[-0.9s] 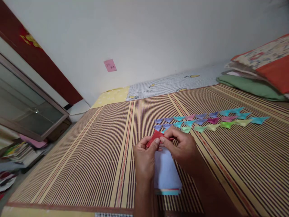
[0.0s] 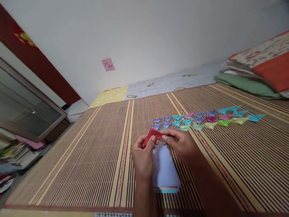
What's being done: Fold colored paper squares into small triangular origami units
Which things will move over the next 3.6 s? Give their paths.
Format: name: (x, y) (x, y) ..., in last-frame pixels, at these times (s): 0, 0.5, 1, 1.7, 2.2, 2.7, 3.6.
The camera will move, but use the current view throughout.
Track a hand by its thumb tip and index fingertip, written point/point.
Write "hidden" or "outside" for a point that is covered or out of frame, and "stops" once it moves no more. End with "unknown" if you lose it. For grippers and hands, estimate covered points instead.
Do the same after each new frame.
red origami paper: (153, 136) (155, 136) (161, 134) (163, 132) (160, 133) (157, 135) (164, 136)
left hand: (155, 135)/(155, 138) (162, 137)/(160, 137) (162, 136)/(160, 136) (158, 136)/(160, 139) (160, 136)/(161, 142) (164, 138)/(161, 138) (167, 143)/(161, 139)
right hand: (161, 136)/(156, 135) (161, 134)/(161, 138) (164, 131)/(164, 135) (165, 131)/(166, 134) (164, 131)/(165, 137) (161, 133)/(163, 138) (166, 129)/(165, 137)

